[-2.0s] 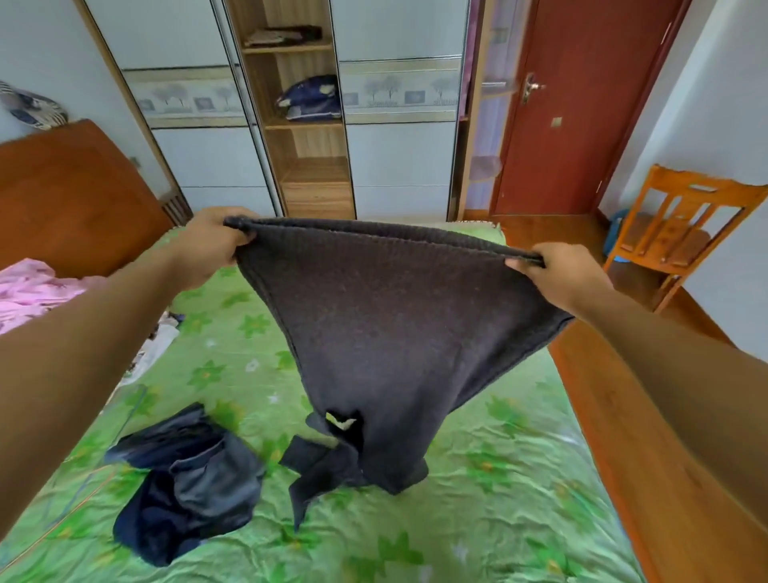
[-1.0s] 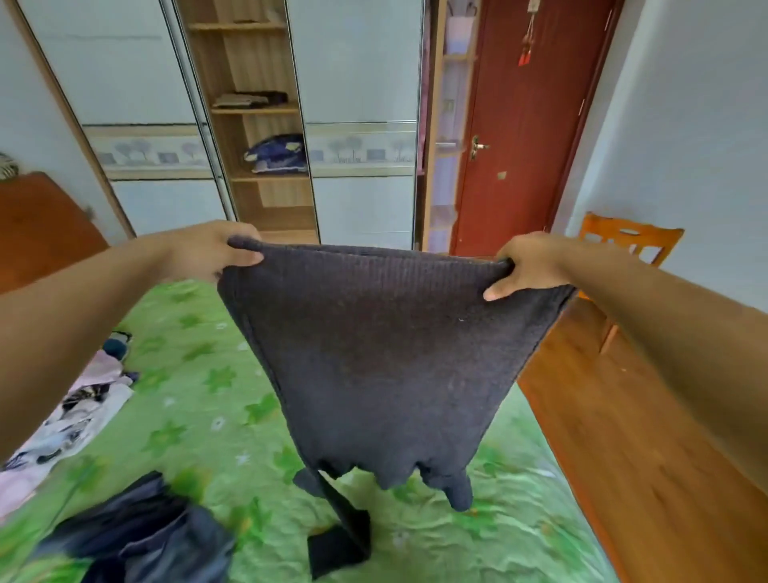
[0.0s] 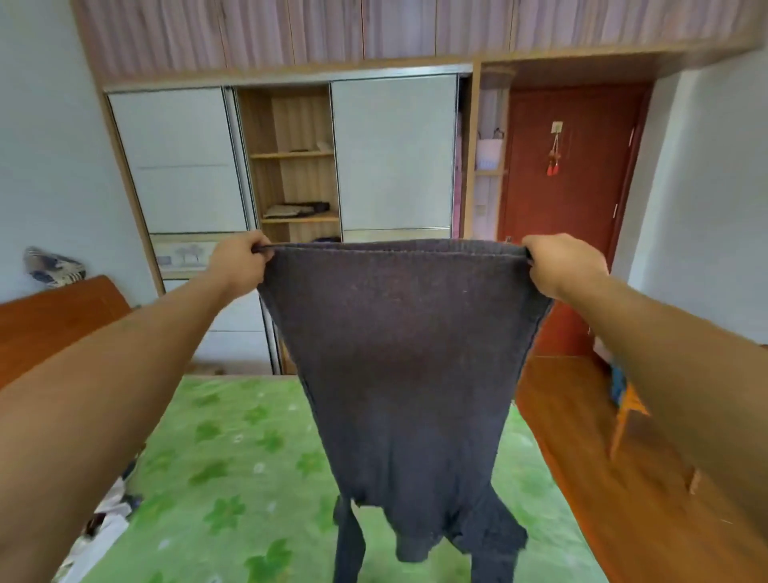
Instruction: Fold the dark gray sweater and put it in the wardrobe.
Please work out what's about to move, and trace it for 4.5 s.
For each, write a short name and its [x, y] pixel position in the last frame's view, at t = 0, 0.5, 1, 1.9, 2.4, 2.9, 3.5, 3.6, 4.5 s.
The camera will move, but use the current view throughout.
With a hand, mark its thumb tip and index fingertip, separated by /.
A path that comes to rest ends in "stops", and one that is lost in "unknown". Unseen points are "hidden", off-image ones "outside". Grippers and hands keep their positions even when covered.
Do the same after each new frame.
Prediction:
dark gray knit sweater: [406, 391] [406, 446] outside outside outside outside outside outside outside
left hand: [264, 255]/[269, 260] [275, 427]/[280, 430] outside outside outside outside outside outside/[342, 563] outside
right hand: [544, 263]/[530, 265] [533, 417]/[521, 416] outside outside outside outside outside outside outside

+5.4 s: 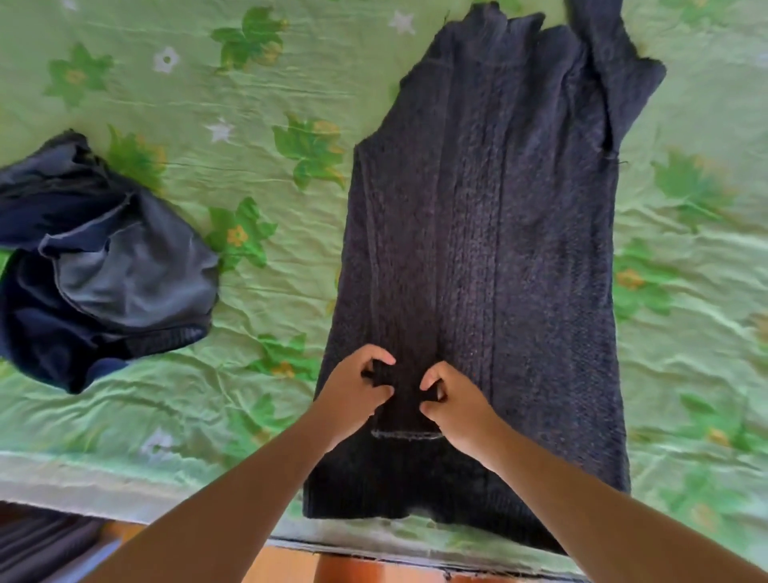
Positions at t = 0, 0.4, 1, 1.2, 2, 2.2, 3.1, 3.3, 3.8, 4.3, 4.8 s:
dark gray knit sweater: [480, 258] [469, 267] [469, 267] [460, 247] [454, 244] [441, 260] [464, 270] [468, 261] [468, 267] [473, 284] [467, 263]
left hand: [387, 388]/[394, 365] [409, 331]/[414, 304] [547, 136]/[559, 108] [569, 88]/[577, 65] [566, 195]/[561, 181] [506, 273]/[507, 278] [523, 385]/[531, 379] [528, 397]/[529, 387] [486, 377]/[485, 347] [446, 263]/[451, 240] [415, 115]/[405, 113]
right hand: [424, 404]/[425, 392] [465, 336]/[461, 303] [600, 115]/[592, 93] [613, 93]/[614, 81] [606, 192]/[616, 199] [547, 246]/[544, 269] [541, 361]/[536, 352] [544, 407]/[537, 380] [520, 397]/[510, 374] [542, 268]/[544, 235] [548, 130]/[562, 119]

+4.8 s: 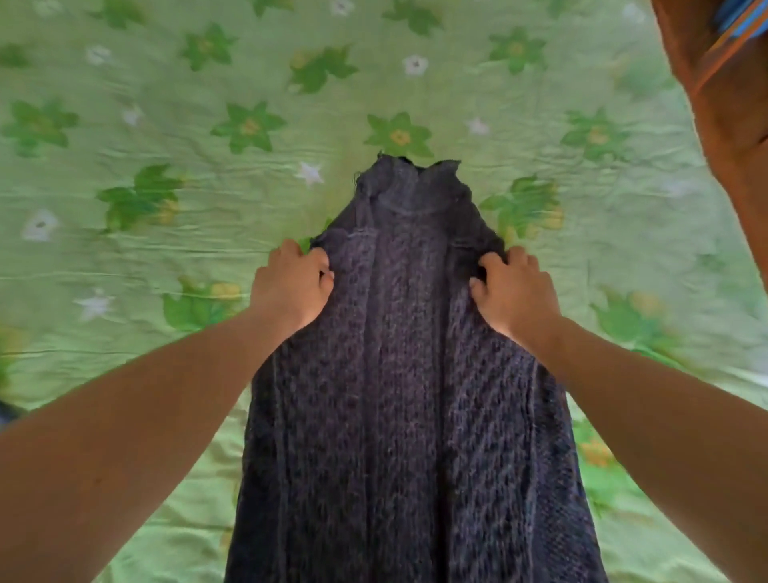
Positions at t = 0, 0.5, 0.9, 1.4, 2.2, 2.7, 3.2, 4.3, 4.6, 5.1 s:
dark gray knit sweater: [406, 439] [405, 432] [406, 515] [408, 527] [413, 464] [413, 464] [413, 464] [408, 377] [409, 368] [409, 434]
left hand: [328, 271]/[318, 267] [323, 250]/[334, 235] [259, 422]/[297, 396] [321, 349]/[305, 309] [373, 357]/[375, 295] [366, 404]/[366, 350] outside [280, 346]/[300, 280] [338, 525]/[344, 433] outside/[339, 524]
right hand: [475, 277]/[488, 262] [507, 254]/[502, 247] [542, 425]/[509, 398] [481, 352]/[522, 323] [423, 365]/[423, 300] [419, 438]/[421, 372] outside [523, 359]/[514, 302] [482, 530]/[472, 457] outside/[457, 529]

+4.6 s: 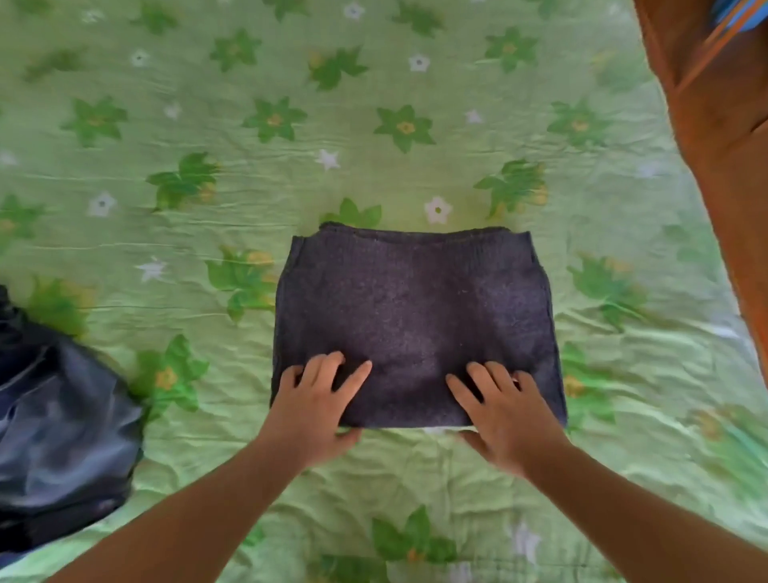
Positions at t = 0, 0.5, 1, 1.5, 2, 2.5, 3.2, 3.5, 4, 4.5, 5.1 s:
dark gray knit sweater: [414, 327] [414, 379] [420, 408] [420, 408] [420, 408] [420, 408] [462, 415] [483, 394] [482, 401] [431, 415] [429, 415]
left hand: [356, 438]/[360, 370] [339, 495]/[357, 440] [389, 401]/[381, 347] [375, 352]/[369, 309] [344, 460]/[333, 410] [306, 462]/[259, 420] [417, 511]/[398, 483] [568, 520]/[542, 471] [493, 508]/[482, 510] [335, 415]/[303, 375] [397, 425]/[382, 381]
right hand: [473, 444]/[466, 390] [480, 485]/[453, 443] [429, 403]/[446, 345] [436, 357]/[455, 312] [455, 455]/[460, 398] [344, 394]/[287, 360] [425, 355]/[394, 341] [567, 383]/[520, 362] [488, 344]/[507, 300] [502, 436]/[530, 433] [423, 420]/[432, 358]

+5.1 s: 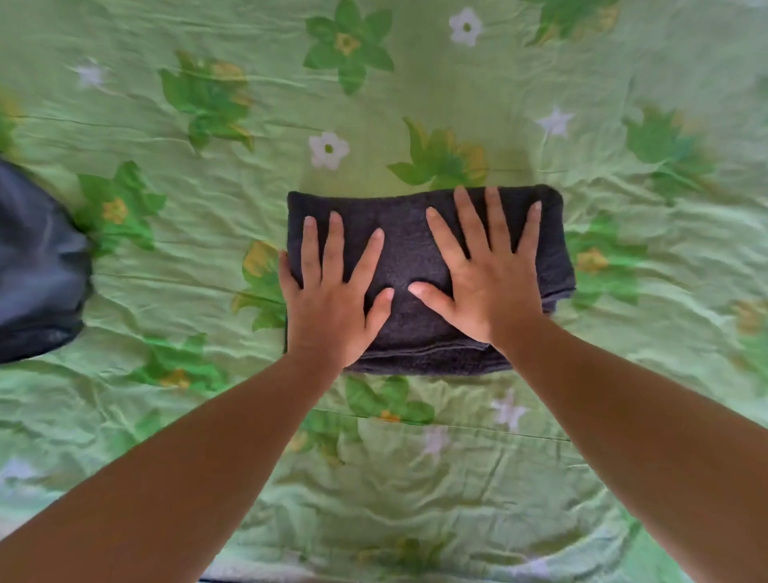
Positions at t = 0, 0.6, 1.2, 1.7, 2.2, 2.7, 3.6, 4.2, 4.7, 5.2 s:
dark gray knit sweater: [422, 279] [422, 279] [427, 298] hidden hidden hidden hidden hidden hidden hidden
left hand: [384, 287]/[371, 234] [361, 291]/[351, 235] [337, 274]/[341, 216] unknown
right hand: [416, 283]/[435, 214] [498, 246]/[514, 209] [541, 302]/[562, 247] unknown

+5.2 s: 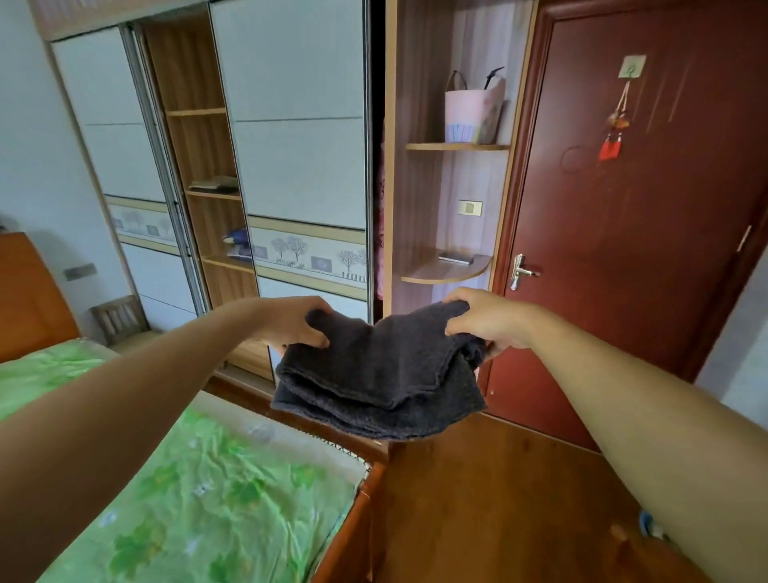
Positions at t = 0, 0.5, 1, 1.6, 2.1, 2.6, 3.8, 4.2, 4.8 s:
dark gray knit sweater: [379, 370] [392, 298] [340, 271] [288, 263] [226, 252] [183, 223] [207, 174] [234, 169] [261, 176]
left hand: [328, 343]/[335, 318] [356, 287]/[352, 276] [309, 263]/[302, 257] [264, 258]/[252, 254] [202, 245]/[191, 242] [157, 214]/[150, 210] [188, 163]/[190, 161] [217, 156]/[222, 152] [244, 174]/[247, 172]
right hand: [446, 331]/[440, 312] [421, 267]/[414, 259] [358, 243]/[350, 237] [294, 236]/[288, 233] [233, 227]/[227, 224] [196, 202]/[189, 198] [224, 157]/[226, 154] [252, 156]/[256, 151] [269, 173]/[280, 173]

